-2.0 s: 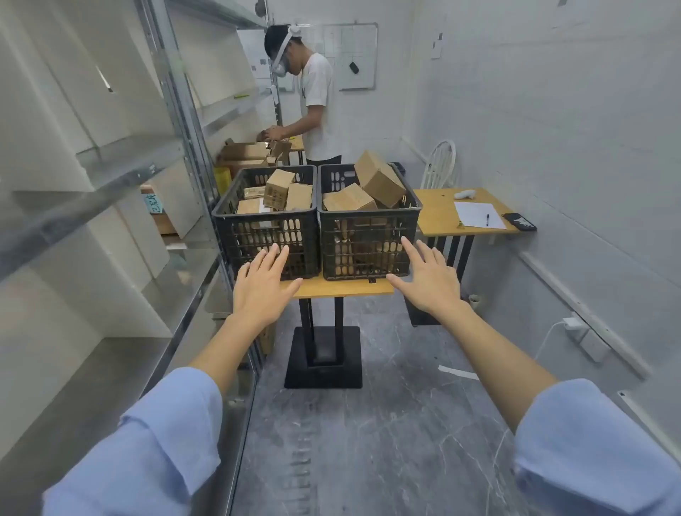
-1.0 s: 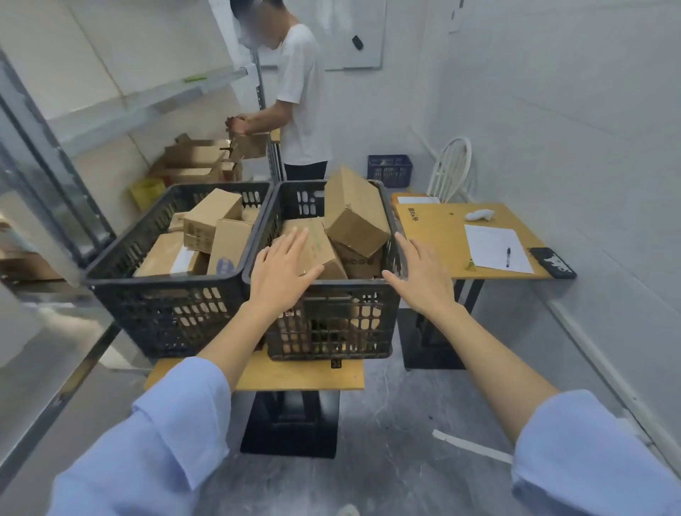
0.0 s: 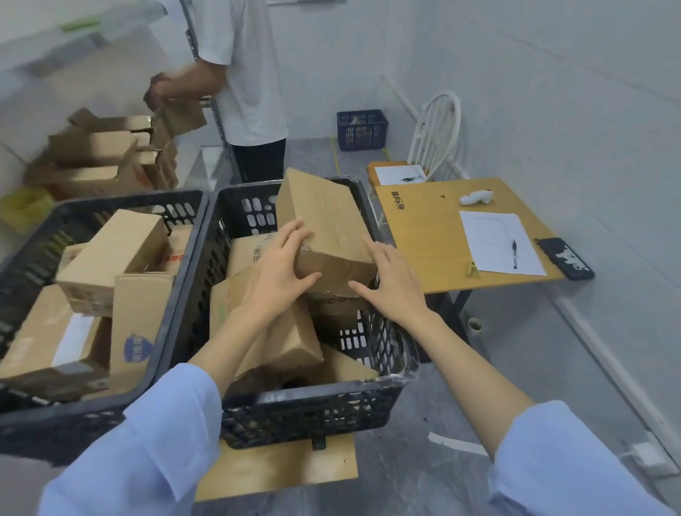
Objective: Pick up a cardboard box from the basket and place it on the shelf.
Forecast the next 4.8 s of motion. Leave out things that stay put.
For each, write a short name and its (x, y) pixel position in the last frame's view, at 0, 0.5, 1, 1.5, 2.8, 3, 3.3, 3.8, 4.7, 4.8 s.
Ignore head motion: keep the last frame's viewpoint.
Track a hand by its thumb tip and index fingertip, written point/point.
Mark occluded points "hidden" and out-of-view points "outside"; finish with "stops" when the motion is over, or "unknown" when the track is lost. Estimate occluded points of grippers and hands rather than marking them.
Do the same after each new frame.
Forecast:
long taped cardboard box marked 7786: (326, 232) (327, 239) (326, 235) (271, 222) hidden hidden hidden hidden hidden hidden
left hand: (321, 274)/(311, 233) (316, 285)/(297, 247) (316, 278)/(294, 243) (267, 278)/(222, 237) unknown
right hand: (349, 279)/(367, 234) (344, 279)/(360, 239) (341, 275)/(353, 235) (310, 250)/(317, 213) outside unknown

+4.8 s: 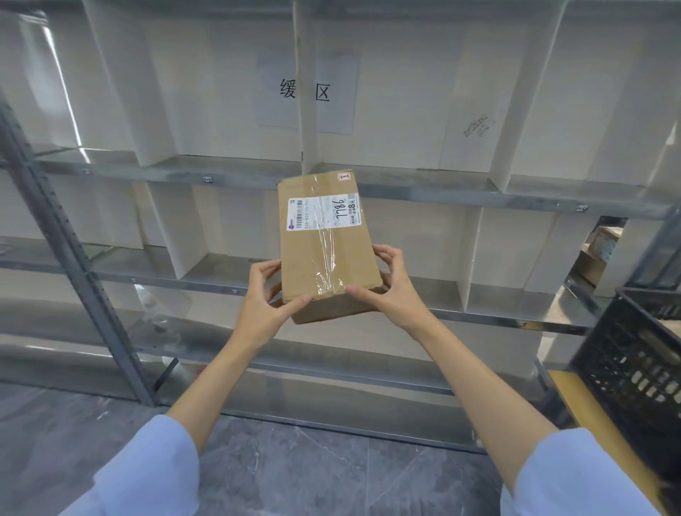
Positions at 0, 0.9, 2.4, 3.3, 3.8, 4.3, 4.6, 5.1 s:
long taped cardboard box marked 7786: (329, 245) (164, 211) (14, 105) (41, 102) (42, 102) (42, 102) hidden hidden
left hand: (312, 297)/(285, 263) (168, 285)/(121, 237) (7, 154)/outside (12, 150)/(12, 131) (30, 154)/(30, 133) (109, 163)/(117, 144) (183, 180)/(197, 160) (354, 238)/(381, 211)
right hand: (345, 291)/(370, 249) (198, 270)/(226, 216) (43, 144)/(67, 118) (65, 134)/(88, 113) (72, 137)/(87, 116) (113, 159)/(130, 135) (207, 184)/(223, 154) (393, 260)/(432, 228)

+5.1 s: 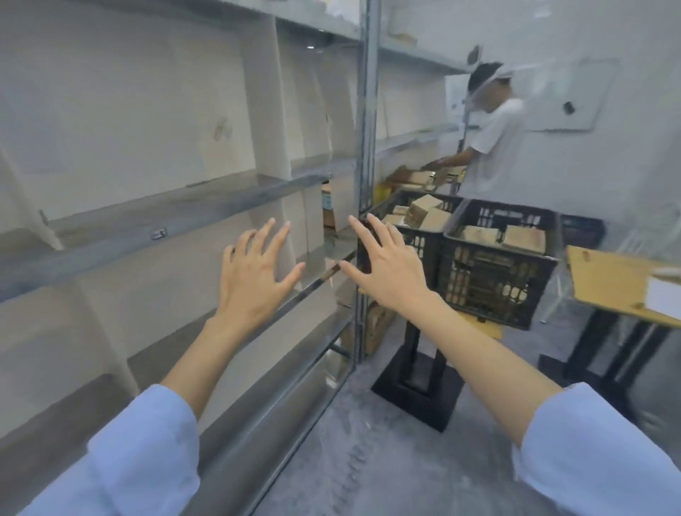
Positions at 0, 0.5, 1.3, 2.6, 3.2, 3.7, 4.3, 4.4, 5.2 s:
cardboard box with green print marked 3321: hidden (479, 230) (479, 230) (498, 216) (451, 191) (379, 202) (314, 228) (310, 230) (259, 264)
left hand: (300, 262)/(285, 226) (432, 217)/(425, 194) (477, 231)/(474, 215) (488, 226)/(481, 203) (447, 202)/(430, 184) (382, 213)/(355, 192) (331, 241)/(289, 230) (327, 247)/(279, 229) (280, 293)/(214, 266)
right hand: (343, 258)/(354, 214) (459, 219)/(474, 192) (500, 237)/(510, 222) (502, 232)/(514, 212) (464, 200)/(469, 188) (396, 206)/(397, 184) (342, 235)/(340, 214) (338, 238)/(332, 208) (307, 265)/(288, 225)

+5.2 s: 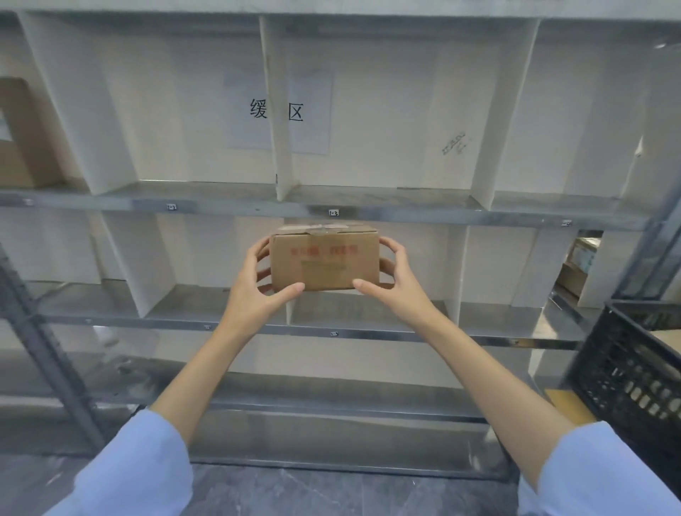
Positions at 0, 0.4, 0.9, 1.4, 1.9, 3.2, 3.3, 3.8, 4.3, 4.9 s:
cardboard box with green print marked 3321: (325, 257) (300, 242) (264, 232) (197, 226) (52, 242) outside (1, 259) (43, 251) (63, 254) (58, 256)
left hand: (302, 284)/(272, 236) (283, 282)/(253, 238) (252, 287)/(216, 236) (182, 293)/(141, 240) (37, 304)/outside outside outside outside/(1, 261) (36, 274)/(37, 262) (24, 278)/(26, 260)
right hand: (352, 280)/(376, 239) (323, 295)/(346, 236) (299, 268)/(319, 236) (235, 283)/(258, 232) (84, 280)/(111, 238) (14, 276)/(51, 251) (28, 282)/(64, 257) (65, 279)/(92, 256) (81, 282)/(107, 264) (79, 285)/(106, 267)

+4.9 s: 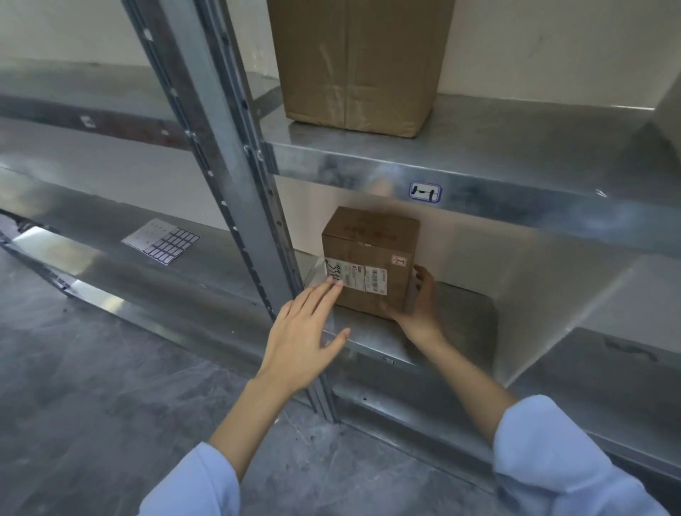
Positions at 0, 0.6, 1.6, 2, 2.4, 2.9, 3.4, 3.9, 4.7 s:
left hand: (349, 325)/(338, 277) (407, 428)/(411, 339) unknown
right hand: (381, 303)/(412, 270) (473, 380)/(514, 338) unknown

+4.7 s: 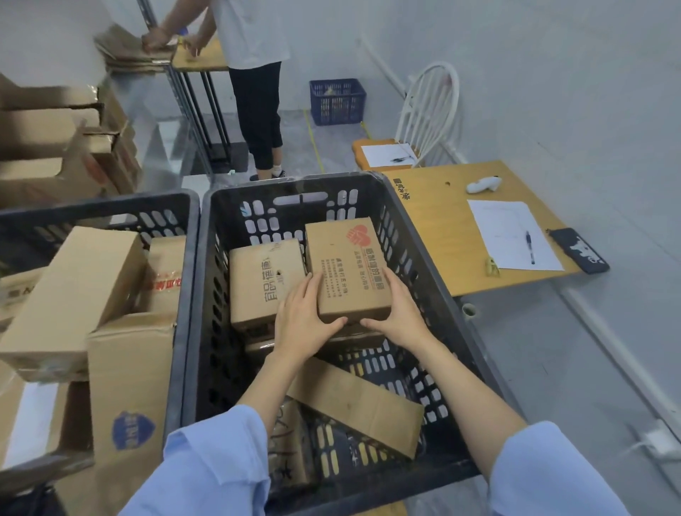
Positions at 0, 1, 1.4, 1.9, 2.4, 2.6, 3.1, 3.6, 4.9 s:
cardboard box with red heart logo: (347, 270) (332, 228) (290, 243) (165, 510) hidden hidden hidden hidden hidden
left hand: (346, 313)/(317, 268) (328, 288)/(277, 231) (292, 322)/(231, 268) outside unknown
right hand: (358, 322)/(382, 266) (351, 284)/(390, 215) (327, 294)/(343, 229) (257, 506)/(247, 345) unknown

